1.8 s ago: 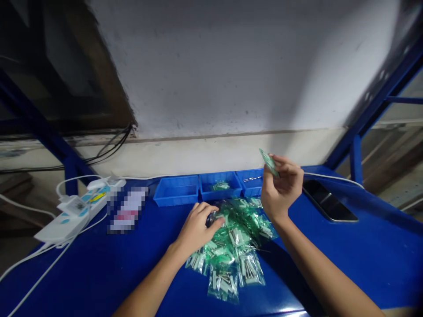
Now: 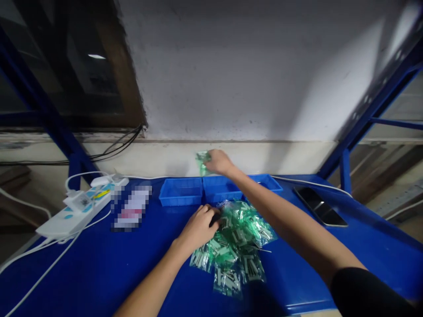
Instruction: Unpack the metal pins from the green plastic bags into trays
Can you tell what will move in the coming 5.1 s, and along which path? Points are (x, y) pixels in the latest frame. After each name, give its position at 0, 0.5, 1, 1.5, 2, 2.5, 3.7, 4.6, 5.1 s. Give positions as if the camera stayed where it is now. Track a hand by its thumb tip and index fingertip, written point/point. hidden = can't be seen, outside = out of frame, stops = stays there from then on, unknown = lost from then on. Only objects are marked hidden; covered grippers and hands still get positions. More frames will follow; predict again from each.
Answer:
green plastic bag of pins: (203, 162) (190, 191) stops
green plastic bag of pins: (203, 165) (178, 192) stops
small clear bag of pins: hidden (210, 213) (226, 205) (226, 213) (224, 203) (230, 189) stops
left hand: (220, 220)/(222, 216) (210, 215)/(216, 209) (224, 217)/(229, 213) (217, 204)/(220, 205) (208, 200)/(209, 199) (185, 191)/(179, 191) (210, 203)/(207, 204) (215, 206)/(213, 212) (215, 204)/(214, 207)
right hand: (207, 167)/(207, 164) (202, 187)/(202, 182) (233, 203)/(229, 209) (234, 216)/(228, 214) (238, 199)/(237, 202) (232, 200)/(229, 197) (223, 206)/(222, 216) (222, 208)/(222, 211) (222, 208)/(222, 208)

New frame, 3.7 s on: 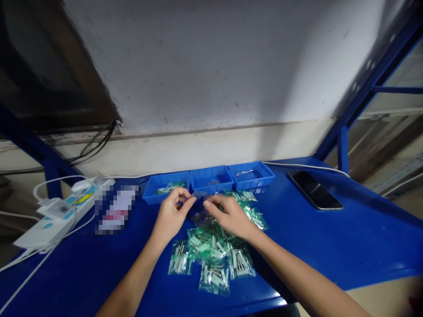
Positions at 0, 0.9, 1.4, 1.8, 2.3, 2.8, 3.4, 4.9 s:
small clear bag of pins: (199, 199) (203, 198) (202, 198) (201, 203) (207, 202) stops
left hand: (193, 199)/(191, 200) (198, 202)/(196, 208) (198, 200)/(198, 203) (193, 198)/(195, 205) (204, 204)/(204, 202) (202, 206)/(203, 207) (202, 204)/(202, 208) (201, 200)/(201, 199)
right hand: (206, 202)/(207, 212) (205, 204)/(207, 206) (205, 204)/(206, 203) (207, 203)/(209, 204) (209, 199)/(211, 204) (211, 198)/(213, 202) (210, 201)/(208, 205) (212, 201)/(212, 200)

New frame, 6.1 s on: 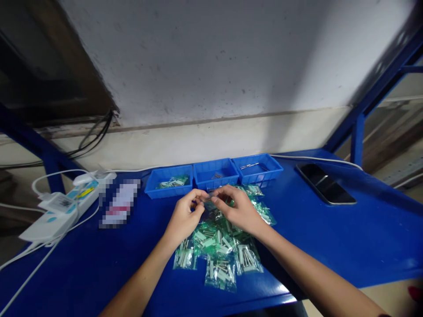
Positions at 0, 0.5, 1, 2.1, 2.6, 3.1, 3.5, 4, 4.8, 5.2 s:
small clear bag of pins: (209, 201) (206, 201) (221, 174) stops
small clear bag of pins: hidden hidden (204, 210) (211, 192) (215, 195) (214, 195) (206, 192) (207, 190) (208, 198) (214, 194)
left hand: (203, 202)/(208, 198) (198, 195)/(201, 197) (204, 211)/(201, 210) (210, 199)/(207, 195) (212, 198)/(210, 197) (212, 201)/(211, 195) (207, 196)/(204, 194) (207, 195)/(206, 194) (203, 197)/(203, 194) (211, 200)/(208, 195)
right hand: (214, 199)/(212, 200) (213, 199)/(213, 198) (229, 180)/(225, 173) (214, 195)/(214, 197) (215, 195)/(215, 200) (213, 198)/(213, 203) (210, 201)/(211, 202) (217, 198)/(217, 201) (223, 201)/(211, 201) (216, 202)/(218, 185)

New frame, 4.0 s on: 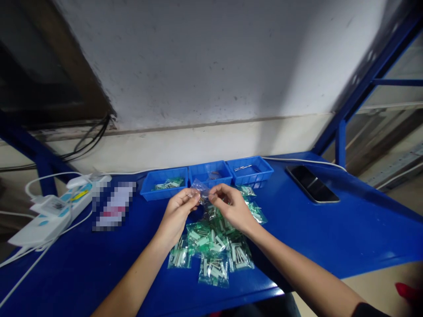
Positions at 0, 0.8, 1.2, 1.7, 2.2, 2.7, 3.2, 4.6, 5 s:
small clear bag of pins: (202, 191) (202, 198) (208, 195) (204, 194) (246, 148) (199, 174) stops
small clear bag of pins: hidden hidden hidden hidden hidden (206, 201) (199, 187) (209, 196) (208, 196)
left hand: (201, 196)/(200, 194) (197, 197)/(198, 195) (205, 200)/(202, 196) (199, 198)/(198, 199) (202, 201)/(203, 199) (204, 205)/(204, 207) (193, 194)/(192, 195) (207, 201)/(205, 207) (205, 199)/(204, 204)
right hand: (210, 198)/(211, 200) (217, 201)/(205, 201) (210, 202)/(211, 185) (210, 190)/(208, 195) (249, 159)/(246, 154) (216, 196)/(210, 190) (213, 196)/(211, 195) (212, 199)/(214, 206) (214, 196)/(215, 202)

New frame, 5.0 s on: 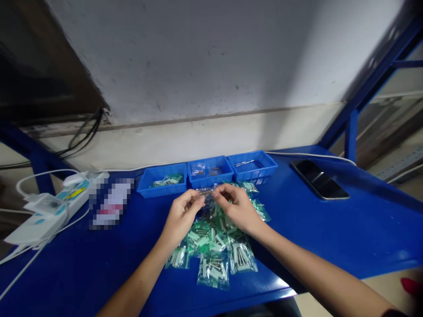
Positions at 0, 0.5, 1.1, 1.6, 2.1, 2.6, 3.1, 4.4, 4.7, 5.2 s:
small clear bag of pins: (207, 194) (208, 192) (204, 194) (207, 194) (207, 193) (212, 184) (206, 196) (216, 172) stops
left hand: (204, 198)/(203, 203) (205, 197)/(204, 198) (200, 195)/(200, 193) (202, 203)/(208, 203) (200, 195)/(203, 196) (204, 207)/(212, 199) (197, 194)/(204, 196) (204, 201)/(207, 196) (199, 197)/(198, 195) (199, 196)/(196, 197)
right hand: (213, 194)/(214, 200) (214, 192)/(214, 197) (212, 200)/(206, 199) (208, 199)/(206, 198) (218, 204)/(202, 195) (214, 195)/(217, 196) (218, 201)/(212, 202) (223, 185)/(218, 178) (216, 196)/(209, 192) (213, 194)/(210, 196)

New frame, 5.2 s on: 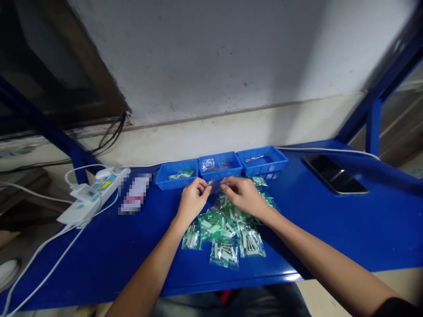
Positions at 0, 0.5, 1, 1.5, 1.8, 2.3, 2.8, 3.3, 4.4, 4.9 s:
small clear bag of pins: (215, 187) (220, 181) (218, 180) (219, 186) (220, 182) (227, 182) (221, 186) (219, 183) (244, 147) (226, 165)
small clear bag of pins: hidden hidden hidden hidden hidden hidden hidden hidden (215, 194) (212, 185)
left hand: (210, 188)/(207, 188) (212, 184)/(212, 180) (216, 186)/(214, 191) (215, 184)/(215, 185) (216, 185)/(214, 188) (211, 180)/(215, 181) (218, 188)/(214, 185) (214, 189)/(216, 182) (213, 194)/(214, 189) (206, 182)/(208, 182)
right hand: (223, 184)/(220, 187) (225, 181)/(226, 179) (223, 183)/(222, 185) (223, 183)/(223, 185) (227, 175)/(228, 185) (230, 179)/(233, 166) (228, 187)/(223, 177) (223, 184)/(223, 186) (249, 158)/(245, 153) (220, 185)/(219, 186)

